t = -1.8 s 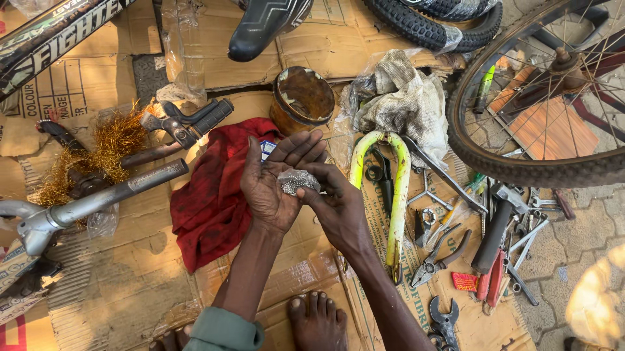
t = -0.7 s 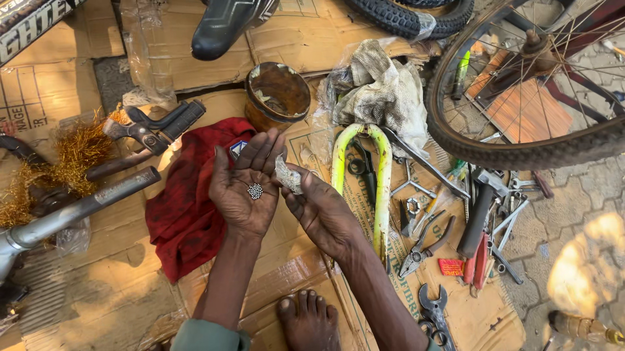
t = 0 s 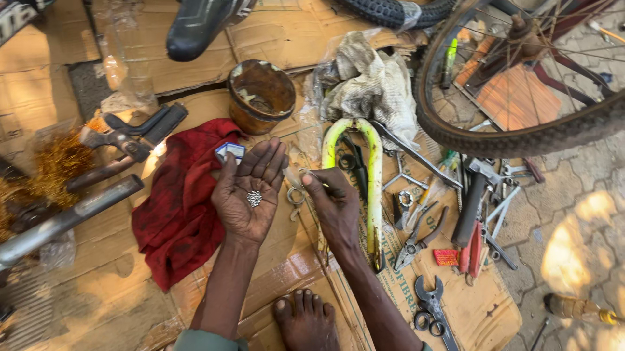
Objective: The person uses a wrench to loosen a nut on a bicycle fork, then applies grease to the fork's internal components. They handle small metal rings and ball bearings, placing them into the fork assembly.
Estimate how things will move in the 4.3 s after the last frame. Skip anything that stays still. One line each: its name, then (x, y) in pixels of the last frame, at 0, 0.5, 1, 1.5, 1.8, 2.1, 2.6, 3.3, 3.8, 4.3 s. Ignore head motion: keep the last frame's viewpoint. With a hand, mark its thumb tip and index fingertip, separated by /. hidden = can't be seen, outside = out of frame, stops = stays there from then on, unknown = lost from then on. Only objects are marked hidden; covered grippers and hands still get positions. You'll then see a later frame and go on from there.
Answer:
small clear plastic bag: (295, 176) (437, 190) hidden hidden hidden hidden hidden hidden hidden hidden
bunch of small steel ball bearings: (254, 198) (245, 197) (240, 192) (248, 197) (249, 204) (261, 205) (265, 200) (271, 191) stops
metal bearing ring: hidden (311, 176) (311, 176) (309, 174) (308, 173) (307, 172) (276, 151) (287, 155) stops
left hand: (227, 157)/(261, 146) (213, 154)/(249, 143) (206, 148)/(242, 136) (215, 153)/(253, 137) (220, 157)/(257, 142) (260, 162)/(287, 147) (251, 146)/(283, 137) (268, 145)/(291, 136) (265, 144)/(295, 145) (262, 146)/(289, 147)
right hand: (306, 182)/(305, 181) (448, 170)/(454, 168) (441, 166)/(445, 158) (298, 191)/(311, 176) (299, 189)/(309, 168) (305, 191)/(327, 141) (284, 209)/(269, 180) (295, 175)/(293, 159) (294, 182)/(289, 163) (292, 186)/(285, 160)

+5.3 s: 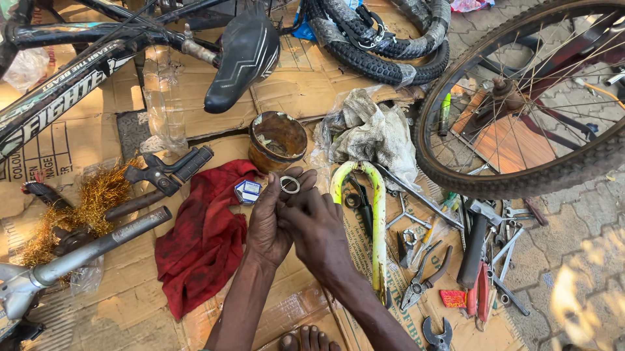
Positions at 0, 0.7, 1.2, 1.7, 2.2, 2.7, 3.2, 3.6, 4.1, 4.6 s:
metal bearing ring: (289, 184) (297, 189) (296, 188) (294, 188) (298, 191) (305, 201) (301, 188) (296, 187) (298, 190) (303, 199)
left hand: (272, 178)/(297, 173) (281, 181)/(304, 179) (279, 180)/(301, 179) (276, 177)/(302, 177) (279, 178)/(304, 180) (290, 178)/(314, 191) (282, 180)/(307, 180) (276, 179)/(300, 175) (283, 182)/(304, 180) (287, 177)/(310, 187)
right hand: (291, 225)/(281, 209) (303, 205)/(299, 190) (297, 211)/(294, 183) (297, 231)/(280, 208) (305, 207)/(302, 195) (298, 217)/(309, 175) (290, 223)/(301, 178) (292, 229)/(282, 211) (301, 205)/(300, 191) (297, 217)/(304, 174)

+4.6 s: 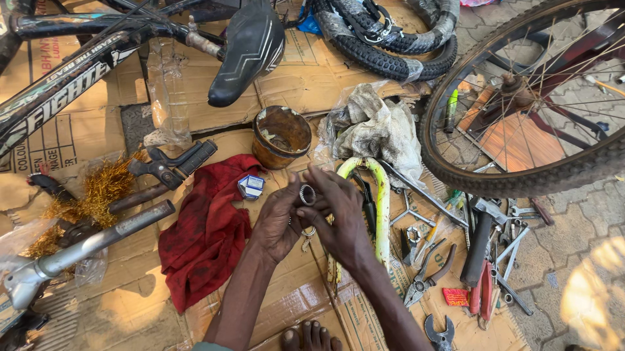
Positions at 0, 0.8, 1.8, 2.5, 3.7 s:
bunch of small steel ball bearings: (290, 221) (281, 211) (285, 211) (288, 212) hidden
metal bearing ring: (308, 194) (293, 177) (296, 178) stops
left hand: (292, 171)/(315, 182) (276, 171)/(297, 162) (274, 168)/(301, 165) (278, 170)/(302, 169) (279, 171)/(306, 169)
right hand: (301, 213)/(309, 169) (300, 200)/(301, 188) (290, 217)/(296, 192) (302, 201)/(302, 190) (289, 219)/(288, 205)

